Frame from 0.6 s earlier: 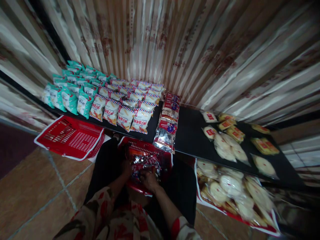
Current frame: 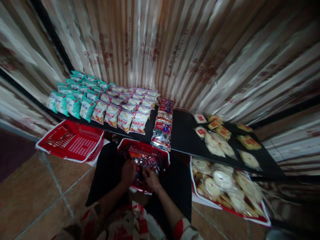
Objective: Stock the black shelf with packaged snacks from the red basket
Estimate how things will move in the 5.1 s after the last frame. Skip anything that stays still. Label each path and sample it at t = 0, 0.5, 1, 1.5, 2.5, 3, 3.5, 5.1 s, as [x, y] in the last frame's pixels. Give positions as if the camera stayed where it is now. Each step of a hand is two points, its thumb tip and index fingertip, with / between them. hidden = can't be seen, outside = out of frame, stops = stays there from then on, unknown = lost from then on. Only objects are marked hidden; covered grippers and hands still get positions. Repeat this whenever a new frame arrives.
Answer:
red and silver foil snack packet: [140, 172] [145, 169] [143, 173] [143, 162] [169, 134] [168, 120] [166, 122] [165, 121]
left hand: [132, 165]/[136, 165] [136, 167]/[138, 170] [131, 174]/[133, 175] [148, 179]/[145, 166] [165, 141]/[163, 137] [162, 128]/[160, 122] unknown
right hand: [143, 171]/[141, 169] [150, 165]/[145, 168] [147, 170]/[146, 167] [149, 168]/[144, 163] [175, 135]/[175, 134] [173, 121]/[173, 121] [171, 123]/[172, 122] [143, 175]/[141, 171]

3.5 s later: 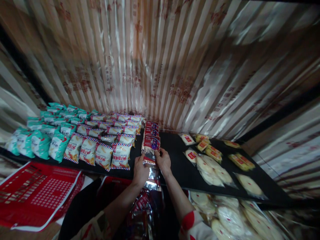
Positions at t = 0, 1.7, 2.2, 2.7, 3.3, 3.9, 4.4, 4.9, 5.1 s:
red and silver foil snack packet: hidden hidden hidden [127, 220] [128, 209] [124, 219] [142, 229] [155, 183] [153, 176]
right hand: [157, 150]/[159, 148] [130, 232]/[127, 224] [135, 226]/[134, 218] [132, 228]/[128, 226] [136, 214]/[137, 218] outside [149, 212]/[150, 208] [163, 175]/[163, 174] [163, 170]/[167, 164]

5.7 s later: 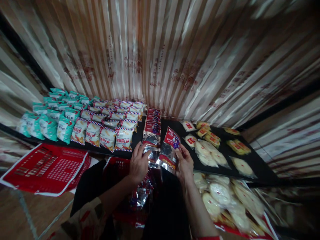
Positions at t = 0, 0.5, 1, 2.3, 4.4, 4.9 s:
red and silver foil snack packet: [169, 151] [172, 150] [163, 143] [151, 141] [150, 137] [150, 137]
left hand: [147, 157]/[151, 151] [154, 150]/[156, 146] [155, 162]/[155, 161] [153, 166]/[156, 164] unknown
right hand: [176, 149]/[179, 145] [179, 149]/[182, 146] [170, 139]/[173, 136] [149, 133]/[154, 126] [138, 197]/[136, 186] [142, 186]/[139, 184]

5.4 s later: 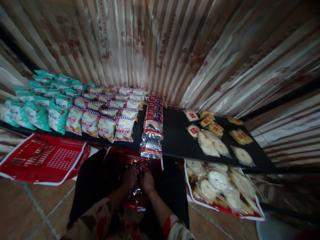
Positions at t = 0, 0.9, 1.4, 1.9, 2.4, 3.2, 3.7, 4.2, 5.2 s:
red and silver foil snack packet: [138, 175] [135, 193] [149, 205] [172, 189] [178, 164] [166, 118] [161, 102] [158, 100] [159, 99]
left hand: [133, 170]/[136, 170] [131, 164]/[130, 164] [137, 167]/[135, 163] [161, 180]/[161, 180] [164, 167]/[163, 157] [156, 136]/[161, 129] [156, 114]/[159, 110] unknown
right hand: [143, 175]/[141, 173] [136, 198]/[137, 174] [164, 177]/[156, 177] [179, 180]/[176, 177] [181, 164]/[178, 160] [170, 122]/[167, 124] [164, 106]/[165, 105] [162, 104]/[163, 103] [163, 108]/[163, 106]

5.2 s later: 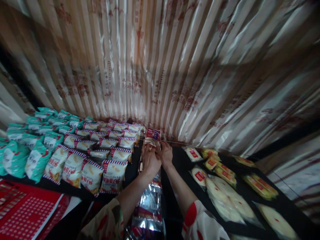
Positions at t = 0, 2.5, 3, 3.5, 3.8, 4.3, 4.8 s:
red and silver foil snack packet: hidden outside outside outside outside [170, 207] [158, 160]
right hand: [158, 146]/[159, 142] outside outside outside outside [178, 216]/[179, 196] [166, 157]/[166, 151]

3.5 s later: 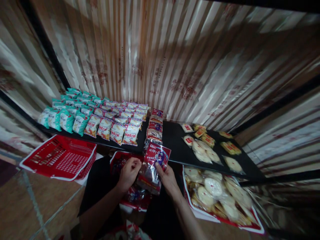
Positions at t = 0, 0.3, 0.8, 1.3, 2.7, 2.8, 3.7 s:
red and silver foil snack packet: [154, 168] [160, 164] [168, 148] [162, 130] [157, 121] stops
left hand: [139, 163]/[140, 163] [151, 171]/[150, 172] [158, 153]/[158, 151] unknown
right hand: [156, 164]/[154, 164] [163, 159]/[162, 159] [173, 147]/[175, 143] [168, 124]/[168, 122] [160, 121]/[161, 119] stops

